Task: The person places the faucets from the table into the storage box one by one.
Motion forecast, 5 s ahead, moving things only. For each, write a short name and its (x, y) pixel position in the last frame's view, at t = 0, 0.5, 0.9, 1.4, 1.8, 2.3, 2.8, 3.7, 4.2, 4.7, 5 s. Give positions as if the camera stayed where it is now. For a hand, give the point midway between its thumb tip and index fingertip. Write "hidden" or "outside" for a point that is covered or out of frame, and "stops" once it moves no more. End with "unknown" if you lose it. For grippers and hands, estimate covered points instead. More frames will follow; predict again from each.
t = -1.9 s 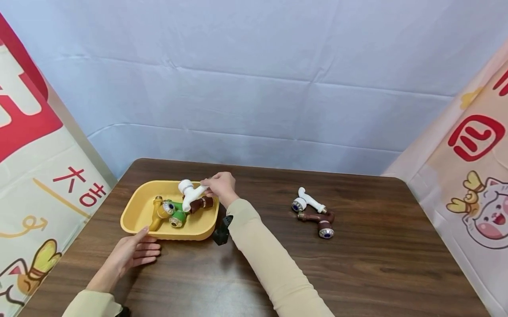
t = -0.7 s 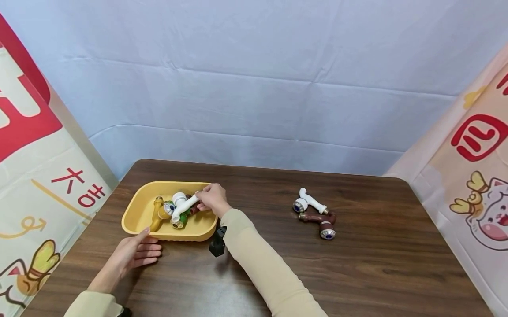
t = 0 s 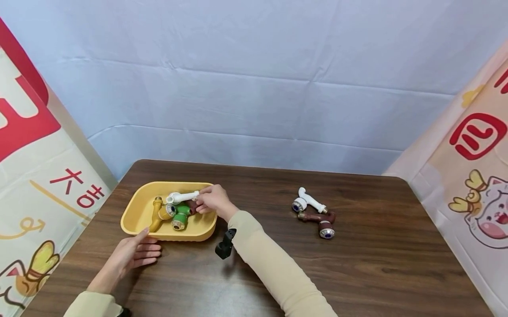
right hand: (204, 195) (209, 196) (216, 198) (224, 200) (235, 204) (255, 204) (268, 204) (299, 209) (310, 212) (326, 210) (330, 212)

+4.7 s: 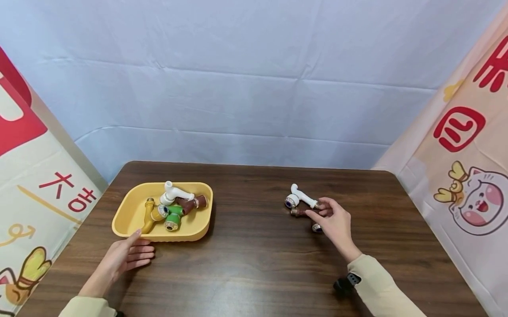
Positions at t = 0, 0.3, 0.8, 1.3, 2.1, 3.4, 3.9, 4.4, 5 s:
brown faucet: (317, 214) (317, 214) (317, 214) (315, 213) (312, 213) (310, 206) (312, 201) (305, 197) (300, 194)
right hand: (318, 205) (321, 207) (319, 209) (316, 215) (318, 219) (318, 211) (318, 206) (312, 202) (304, 200)

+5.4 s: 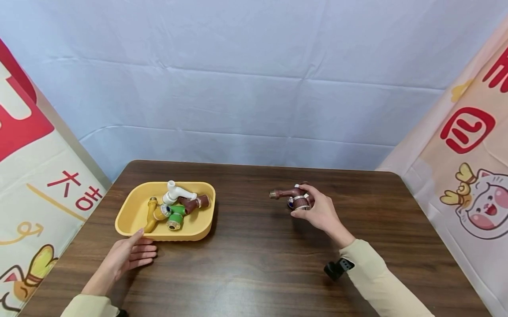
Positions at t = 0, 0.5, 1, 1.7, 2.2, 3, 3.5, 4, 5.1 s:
brown faucet: (296, 195) (289, 192) (278, 190) (264, 187) (250, 185) (224, 182) (211, 181) (194, 179) (159, 189)
right hand: (301, 200) (294, 197) (283, 194) (268, 190) (257, 188) (231, 185) (217, 185) (200, 183) (170, 193)

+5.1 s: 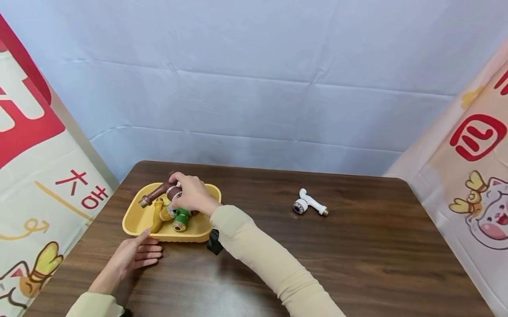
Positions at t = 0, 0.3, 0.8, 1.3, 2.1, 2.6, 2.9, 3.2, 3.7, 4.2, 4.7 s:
brown faucet: (166, 189) (165, 193) (169, 199) (163, 201) stops
right hand: (176, 194) (177, 199) (181, 202) (183, 196) (183, 196) (185, 198) (190, 199) (193, 200) (200, 202) (212, 198) (226, 196)

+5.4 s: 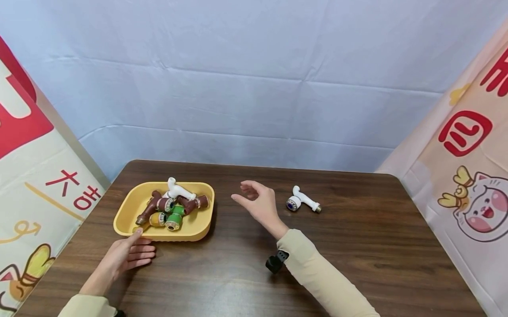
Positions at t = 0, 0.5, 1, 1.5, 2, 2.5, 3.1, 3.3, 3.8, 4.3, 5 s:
white faucet: (301, 198) (301, 198) (301, 198) (301, 198) (301, 198) (301, 198) (297, 195) (297, 195) (296, 194) (297, 189) (297, 185)
right hand: (242, 190) (258, 186) (274, 185) (289, 188) (299, 192) (304, 195) (302, 197) (302, 199) (302, 197) (303, 194) (303, 190)

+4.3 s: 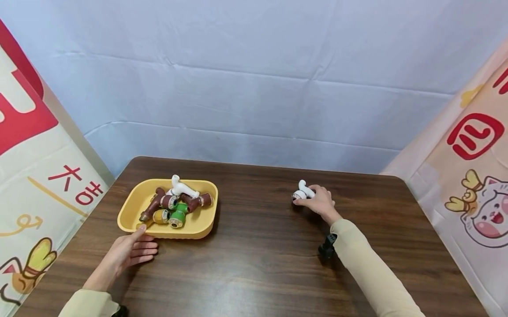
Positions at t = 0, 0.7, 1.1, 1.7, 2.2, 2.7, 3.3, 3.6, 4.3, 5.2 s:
white faucet: (304, 190) (305, 187) (301, 184) (292, 181) (281, 177) (270, 175) (250, 174) (241, 174) (220, 179) (191, 189)
right hand: (307, 194) (307, 190) (303, 189) (294, 185) (285, 182) (273, 180) (254, 180) (245, 181) (224, 185) (197, 194)

